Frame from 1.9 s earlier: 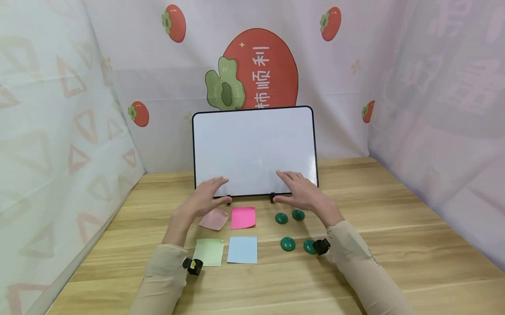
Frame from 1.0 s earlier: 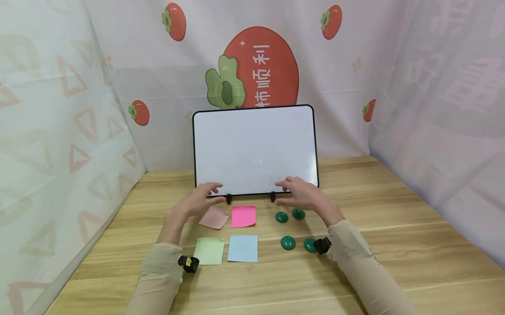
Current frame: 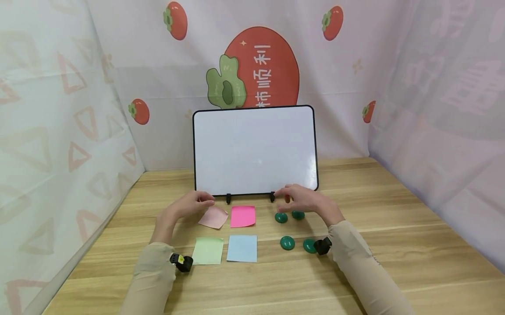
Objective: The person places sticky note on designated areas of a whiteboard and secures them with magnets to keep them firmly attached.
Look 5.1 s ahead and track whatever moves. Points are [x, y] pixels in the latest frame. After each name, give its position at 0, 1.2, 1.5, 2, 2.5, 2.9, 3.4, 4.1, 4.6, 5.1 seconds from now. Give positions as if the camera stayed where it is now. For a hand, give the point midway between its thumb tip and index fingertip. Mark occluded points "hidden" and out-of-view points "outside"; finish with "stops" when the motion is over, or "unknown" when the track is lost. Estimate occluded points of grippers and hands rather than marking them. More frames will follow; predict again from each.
pale pink sticky note: [213, 217] [215, 217] [219, 216] [218, 216] [219, 217] [218, 217] [218, 217] [218, 211] [219, 194] [216, 175]
left hand: [213, 203] [209, 211] [207, 211] [207, 210] [207, 212] [207, 212] [207, 212] [205, 205] [206, 187] [204, 168]
right hand: [277, 204] [279, 210] [279, 211] [279, 216] [280, 219] [282, 220] [282, 220] [279, 217] stops

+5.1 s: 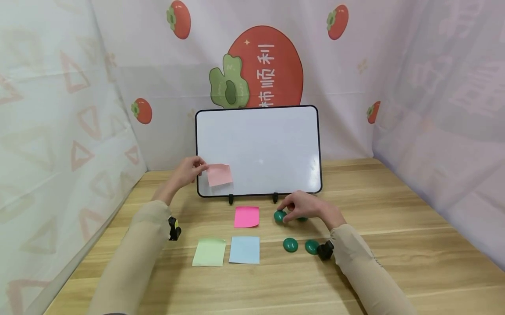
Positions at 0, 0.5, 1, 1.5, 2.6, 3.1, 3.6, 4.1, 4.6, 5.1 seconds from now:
round green magnet: [280, 216] [279, 214] [277, 210] [270, 204] [236, 175] [228, 169] [219, 162] stops
left hand: [206, 168] [208, 160] [206, 159] [207, 159] stops
right hand: [280, 219] [280, 217] [277, 213] [270, 207] [237, 177] [229, 171] [219, 163] stops

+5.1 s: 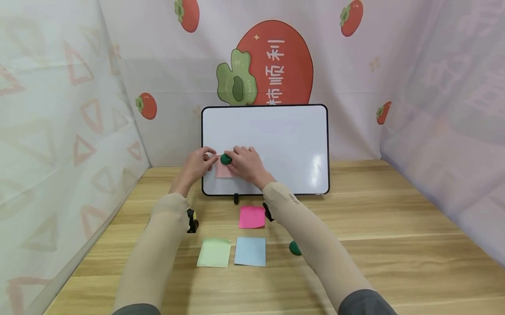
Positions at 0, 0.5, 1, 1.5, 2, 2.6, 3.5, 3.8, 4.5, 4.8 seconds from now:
left hand: [216, 155] [216, 158] [217, 163] [219, 179] [223, 201] [215, 221] [204, 245] [202, 250] [204, 247] [204, 247]
right hand: [225, 158] [229, 162] [236, 169] [248, 178] [264, 191] [274, 206] [283, 226] [286, 237] [293, 244] [295, 248]

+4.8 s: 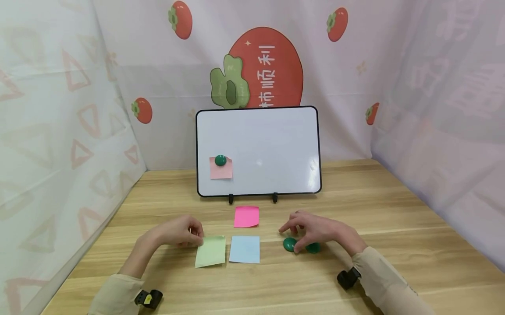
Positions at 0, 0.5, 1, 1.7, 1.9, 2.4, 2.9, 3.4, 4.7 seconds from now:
light green sticky note: [211, 251] [213, 247] [214, 245] [218, 233] [222, 227] [231, 212] [241, 192] [247, 182] [250, 169]
round green magnet: [290, 244] [291, 244] [289, 242] [286, 236] [285, 233] [283, 230] [282, 229] [279, 228] [272, 223]
left hand: [199, 245] [202, 240] [204, 236] [209, 224] [212, 218] [220, 204] [229, 185] [239, 175] [242, 161]
right hand: [287, 244] [290, 247] [289, 245] [286, 239] [285, 236] [283, 234] [281, 234] [279, 233] [272, 227]

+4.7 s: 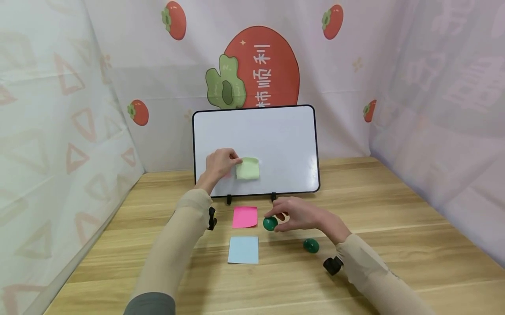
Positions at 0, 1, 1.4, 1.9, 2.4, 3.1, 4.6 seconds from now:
round green magnet: [270, 223] [256, 186] [249, 174] [250, 162] [248, 160] stops
left hand: [240, 161] [239, 160] [239, 161] [238, 161] [238, 160] [238, 160] [238, 175]
right hand: [270, 227] [256, 190] [250, 177] [250, 165] [247, 161] [246, 159] [250, 173]

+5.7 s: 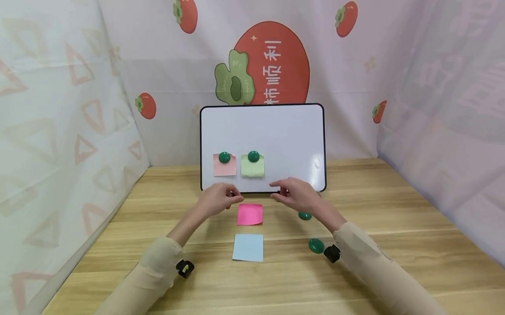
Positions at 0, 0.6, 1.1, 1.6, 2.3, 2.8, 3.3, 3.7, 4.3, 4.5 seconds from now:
left hand: [241, 201] [239, 213] [238, 222] [238, 234] [239, 240] stops
right hand: [271, 193] [281, 203] [285, 213] [291, 220] [300, 231] [307, 238] [311, 244] [316, 247] [314, 243] [314, 243]

